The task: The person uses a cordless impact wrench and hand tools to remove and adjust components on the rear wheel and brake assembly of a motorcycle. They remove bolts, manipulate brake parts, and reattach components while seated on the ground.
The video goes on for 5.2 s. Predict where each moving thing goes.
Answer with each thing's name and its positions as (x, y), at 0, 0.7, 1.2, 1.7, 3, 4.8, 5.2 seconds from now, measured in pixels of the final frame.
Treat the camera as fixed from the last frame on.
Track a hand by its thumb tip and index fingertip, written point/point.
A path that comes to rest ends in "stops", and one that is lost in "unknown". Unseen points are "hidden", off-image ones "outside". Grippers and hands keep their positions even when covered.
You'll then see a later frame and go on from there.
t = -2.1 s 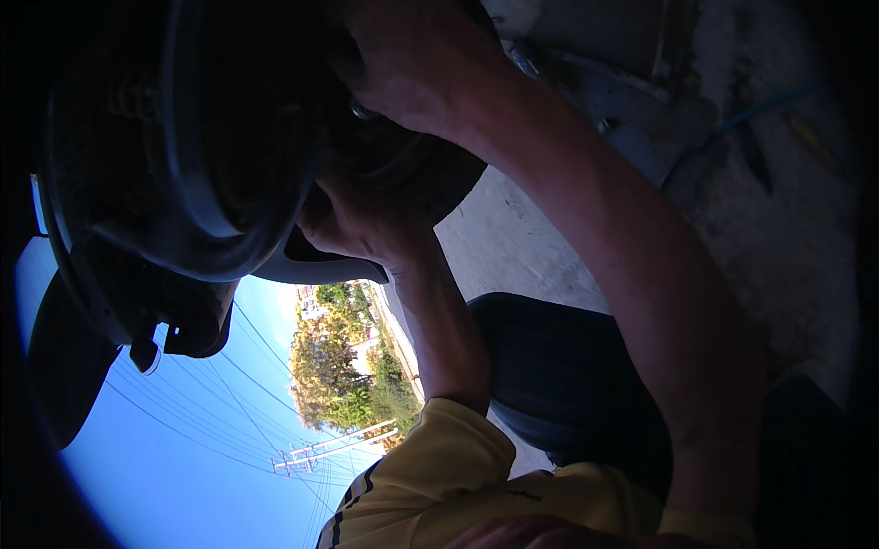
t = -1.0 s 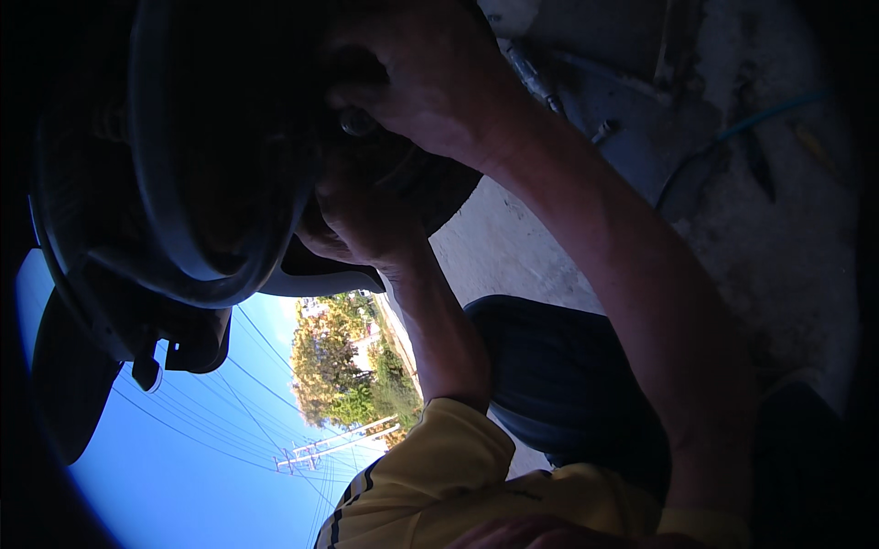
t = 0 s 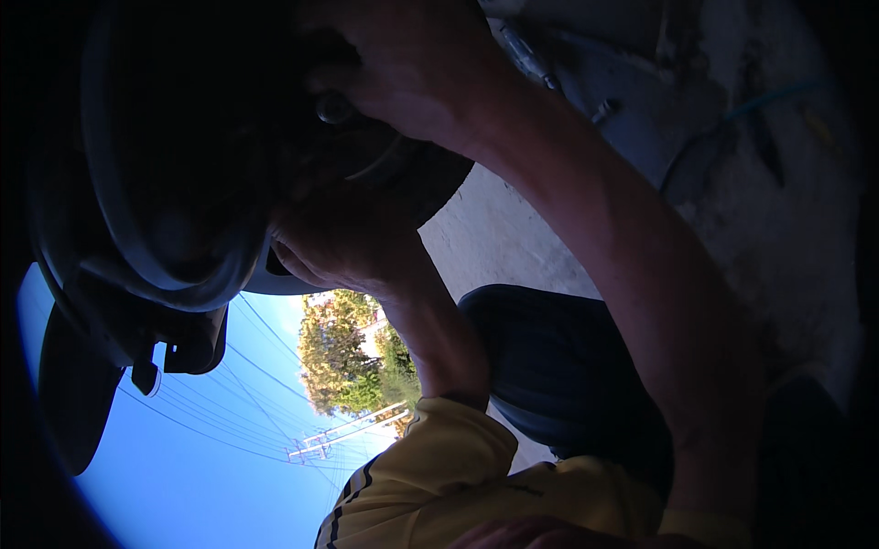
left hand: (303, 181)/(283, 174) (265, 226)/(261, 182) (261, 233)/(255, 201) (279, 222)/(268, 190) (280, 176)/(293, 161) (293, 144)/(296, 126) (299, 147)/(307, 140)
right hand: (318, 67)/(315, 34) (344, 48)/(329, 18) (359, 42)/(347, 14) (331, 52)/(333, 35) (303, 71)/(292, 45) (327, 61)/(316, 29) (330, 63)/(318, 38)

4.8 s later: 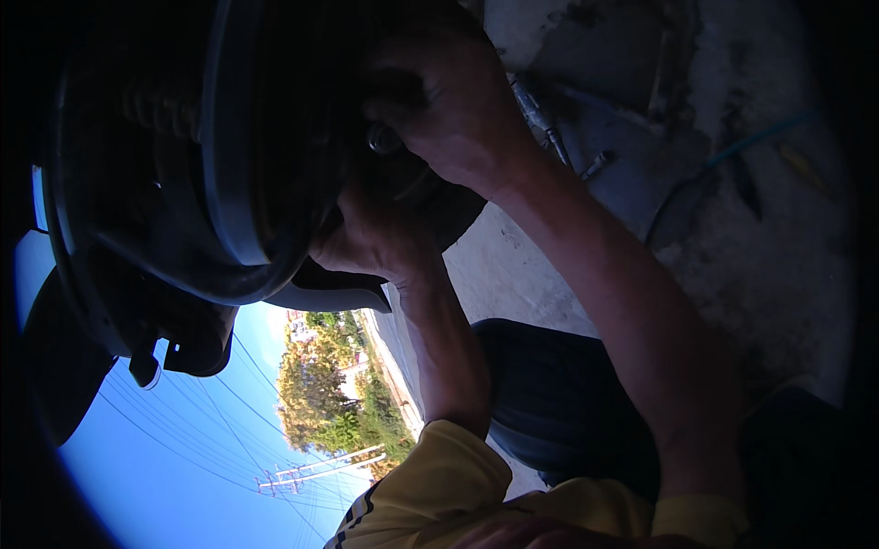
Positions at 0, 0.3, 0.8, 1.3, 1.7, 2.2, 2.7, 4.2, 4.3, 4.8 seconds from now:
left hand: (330, 170)/(331, 155) (332, 174)/(336, 170) (320, 179)/(334, 163) (330, 174)/(357, 172) (323, 175)/(345, 167) (328, 169)/(349, 160) (346, 162)/(344, 165) (378, 168)/(335, 154) (376, 173)/(334, 159) (356, 161)/(319, 152)
right hand: (367, 102)/(360, 71) (370, 104)/(363, 81) (367, 107)/(369, 87) (365, 94)/(366, 75) (350, 92)/(353, 71) (360, 88)/(358, 70) (359, 97)/(364, 87) (614, 1)/outside (609, 23)/(616, 23) (628, 34)/(621, 27)

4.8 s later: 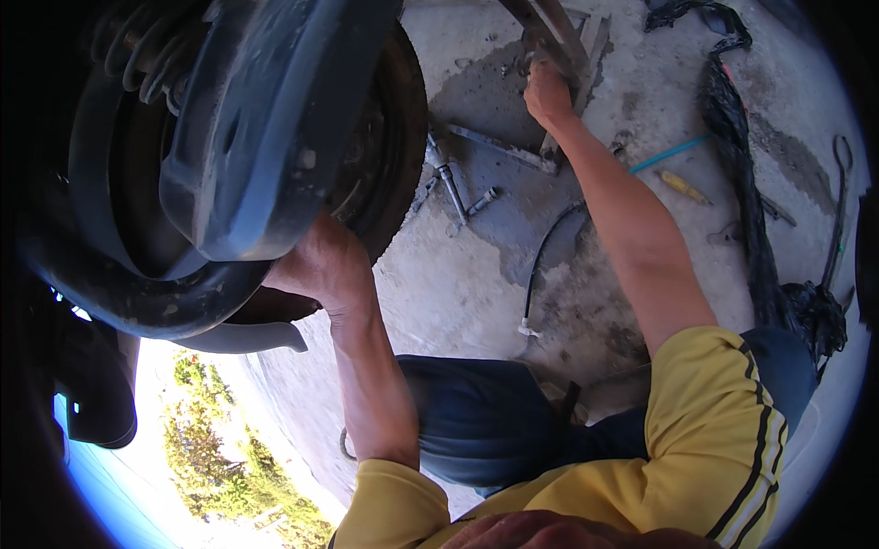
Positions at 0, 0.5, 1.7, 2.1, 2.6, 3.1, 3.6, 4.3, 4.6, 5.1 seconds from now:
small metal bolt: hidden (517, 117) (445, 115) (361, 71) (321, 74) hidden hidden hidden hidden hidden
left hand: (295, 168)/(255, 152) (290, 161)/(256, 148) (281, 171)/(258, 150) (280, 164)/(272, 148) (274, 168)/(283, 158) (277, 166)/(292, 164) (280, 165)/(276, 160) (284, 164)/(255, 148) (281, 164)/(250, 153) (283, 170)/(251, 160)
right hand: (529, 81)/(524, 74) (534, 126)/(528, 126) (461, 125)/(460, 114) (371, 96)/(381, 70) (330, 93)/(327, 75) (338, 102)/(329, 79) (320, 106)/(328, 92) (326, 111)/(328, 85) (324, 108)/(311, 86) (337, 117)/(325, 94)

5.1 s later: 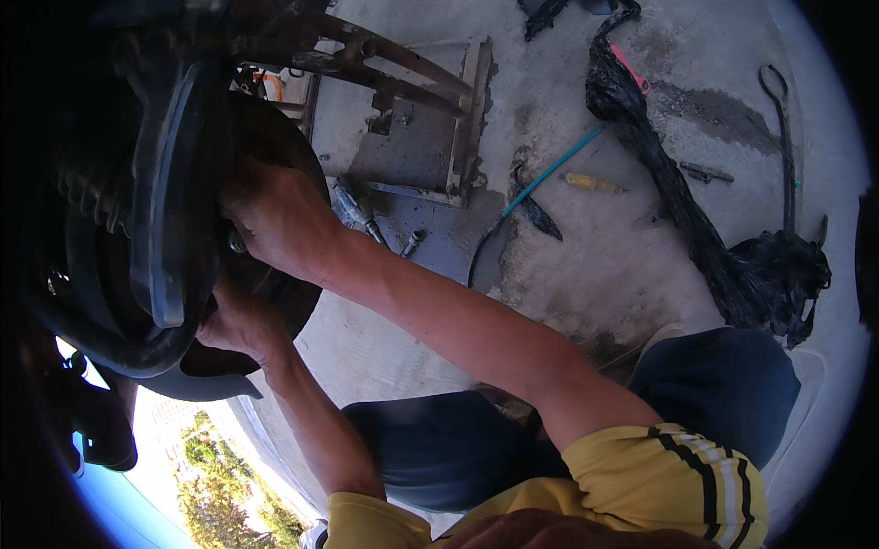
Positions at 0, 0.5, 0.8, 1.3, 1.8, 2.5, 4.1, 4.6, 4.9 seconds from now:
left hand: (209, 257)/(190, 252) (214, 259)/(198, 253) (216, 259)/(201, 253) (212, 259)/(196, 247) (204, 261)/(205, 249) (242, 252)/(239, 249) (312, 166)/(294, 161) (229, 242)/(218, 237) (219, 247)/(204, 243)
right hand: (235, 213)/(221, 198) (230, 215)/(217, 196) (231, 216)/(217, 199) (235, 200)/(228, 191) (234, 205)/(239, 198) (253, 190)/(255, 172) unknown

